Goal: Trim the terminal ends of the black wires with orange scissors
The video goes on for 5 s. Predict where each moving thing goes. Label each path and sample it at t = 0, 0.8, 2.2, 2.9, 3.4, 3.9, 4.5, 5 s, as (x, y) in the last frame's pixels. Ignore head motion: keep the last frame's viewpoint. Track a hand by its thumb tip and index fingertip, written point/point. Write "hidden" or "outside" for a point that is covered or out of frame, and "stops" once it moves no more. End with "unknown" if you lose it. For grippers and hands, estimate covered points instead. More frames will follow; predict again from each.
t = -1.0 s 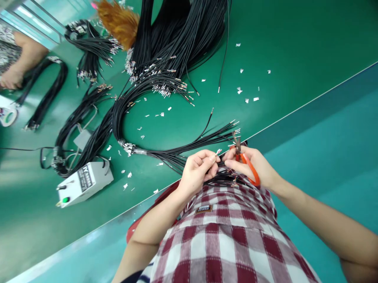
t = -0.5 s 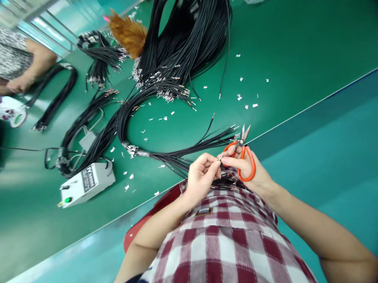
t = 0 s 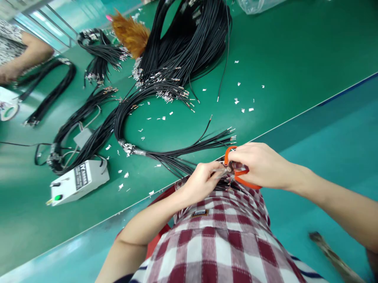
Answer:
orange-handled scissors: (236, 169) (253, 171) (247, 166) (237, 186) (238, 185) (244, 184) (242, 185) (240, 184)
black wire with terminal: (224, 172) (227, 168) (224, 162) (217, 158) (217, 158) stops
left hand: (227, 171)/(227, 180) (224, 171)/(226, 172) (227, 163)/(221, 164) (218, 156)/(215, 159) (219, 157)/(216, 160) (221, 157)/(218, 161) (220, 157)/(216, 161) (223, 159)/(219, 164)
right hand: (234, 168)/(238, 171) (241, 188)/(244, 180) (225, 168)/(235, 169) (232, 175)/(228, 194) (226, 175)/(236, 197) (231, 172)/(241, 196) (229, 174)/(240, 199) (226, 173)/(239, 195)

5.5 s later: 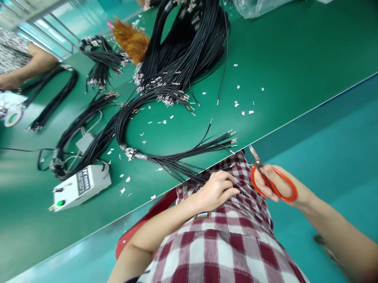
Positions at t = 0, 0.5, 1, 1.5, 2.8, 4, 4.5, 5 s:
orange-handled scissors: (267, 177) (262, 166) (256, 163) (250, 165) (242, 160) stops
black wire with terminal: hidden (220, 152) (225, 169) (229, 168) (219, 167) stops
left hand: (238, 189)/(234, 196) (218, 154)/(218, 154) (216, 175)/(220, 173) (227, 171)/(230, 173) (220, 167)/(217, 174) (221, 169)/(220, 176) (221, 168)/(216, 172) (218, 165)/(217, 172)
right hand: (262, 165)/(262, 189) (256, 154)/(253, 173) (237, 164)/(241, 166) (233, 172)/(238, 167) (223, 166)/(229, 163) (225, 164)/(231, 162) (223, 163)/(228, 162) (220, 164)/(228, 164)

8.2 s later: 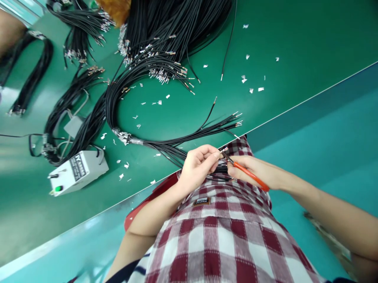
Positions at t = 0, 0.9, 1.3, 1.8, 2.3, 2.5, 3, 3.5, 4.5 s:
orange-handled scissors: (243, 169) (259, 162) (248, 168) (250, 161) (261, 161) (262, 160) (261, 154) (259, 152) (244, 178)
black wire with terminal: (220, 152) (224, 161) (230, 172) (231, 174) (230, 152) (230, 154) (235, 154) (230, 151) (228, 146)
left hand: (224, 152)/(221, 159) (227, 160)/(223, 166) (232, 170)/(233, 179) (230, 175)/(230, 180) (230, 158)/(230, 157) (232, 159)/(229, 160) (238, 158)/(235, 151) (230, 147)/(225, 149) (231, 145)/(226, 149)
right hand: (223, 175)/(238, 176) (239, 166)/(244, 167) (236, 168)/(244, 169) (234, 173)/(241, 169) (247, 157)/(252, 156) (244, 157)/(247, 155) (234, 155)/(248, 154) (232, 151)/(245, 152) (235, 161)/(237, 183)

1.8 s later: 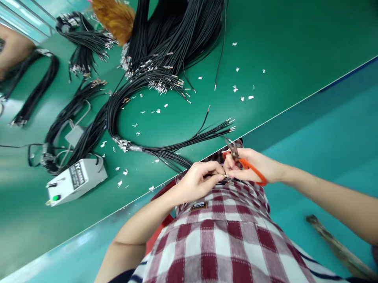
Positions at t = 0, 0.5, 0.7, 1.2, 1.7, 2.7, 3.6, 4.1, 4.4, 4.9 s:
orange-handled scissors: (242, 163) (253, 163) (253, 161) (251, 156) (248, 154) (237, 179) (266, 164) (264, 151) (248, 157) (251, 153)
black wire with terminal: (225, 176) (224, 155) (224, 157) (227, 157) (223, 154) (222, 150) hidden hidden hidden hidden
black wire with terminal: hidden hidden hidden hidden hidden hidden (209, 136) (235, 155) (228, 154) (227, 154)
left hand: (225, 176)/(225, 181) (224, 160)/(224, 160) (226, 162)/(223, 162) (230, 160)/(228, 154) (223, 150)/(219, 152) (225, 149)/(220, 153) (205, 138)/(206, 141) (233, 157)/(238, 158) (226, 157)/(228, 160) (224, 156)/(224, 158)
right hand: (228, 174)/(234, 170) (240, 159)/(245, 158) (237, 160)/(240, 158) (227, 157)/(240, 156) (225, 153)/(237, 154) (228, 164)/(232, 185) (258, 150)/(257, 172) (241, 150)/(247, 150) (233, 156)/(239, 153) (232, 153)/(238, 152)

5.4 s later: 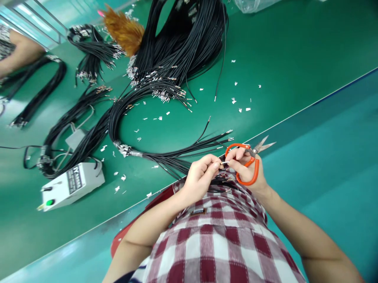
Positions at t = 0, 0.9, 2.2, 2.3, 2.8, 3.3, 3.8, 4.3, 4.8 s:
orange-handled scissors: (248, 160) (244, 177) (240, 176) (238, 178) (244, 169) (250, 172) (249, 164) (247, 165) (245, 170)
black wire with terminal: (222, 163) (223, 161) (228, 175) (226, 176) (229, 183) (226, 165) (224, 161) stops
left hand: (220, 162)/(221, 170) (221, 163)/(222, 168) (226, 176)/(231, 183) (226, 179)/(230, 187) (227, 183)/(228, 187) (225, 167)/(226, 166) (222, 165)/(223, 165) (221, 166)/(222, 153) (221, 166)/(225, 158)
right hand: (226, 159)/(238, 160) (224, 180)/(241, 186) (234, 173)/(238, 176) (235, 175)/(242, 179) (231, 182)/(237, 177) (239, 170)/(243, 168) (227, 162)/(240, 164) (227, 162)/(239, 163) (226, 163)/(238, 169)

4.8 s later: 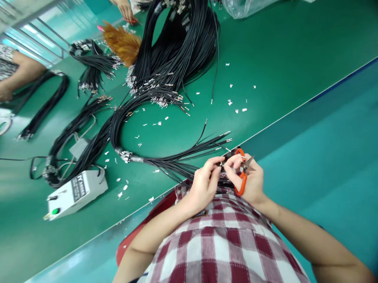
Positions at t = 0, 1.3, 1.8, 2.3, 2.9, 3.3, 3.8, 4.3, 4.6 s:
orange-handled scissors: (243, 170) (230, 168) (265, 164) (236, 158) (232, 163) (228, 164) (223, 161) (225, 164) (230, 162)
black wire with terminal: (221, 164) (211, 162) hidden hidden hidden hidden hidden hidden hidden
black wire with terminal: hidden hidden (214, 148) (212, 164) (212, 167) (209, 166) (209, 166) (209, 165) (210, 164)
left hand: (220, 167)/(224, 159) (211, 162)/(216, 157) (214, 156)/(215, 153) (209, 169)/(214, 167) (211, 171)/(212, 172) (208, 169)/(211, 171) (207, 168)/(211, 173) (208, 167)/(209, 169) (209, 167)/(209, 169)
right hand: (224, 164)/(236, 169) (220, 169)/(233, 172) (252, 164)/(263, 164) (216, 160)/(226, 161) (217, 164)/(226, 165) (214, 162)/(221, 164) (211, 160)/(217, 162) (211, 165)/(218, 164) (213, 162)/(221, 162)

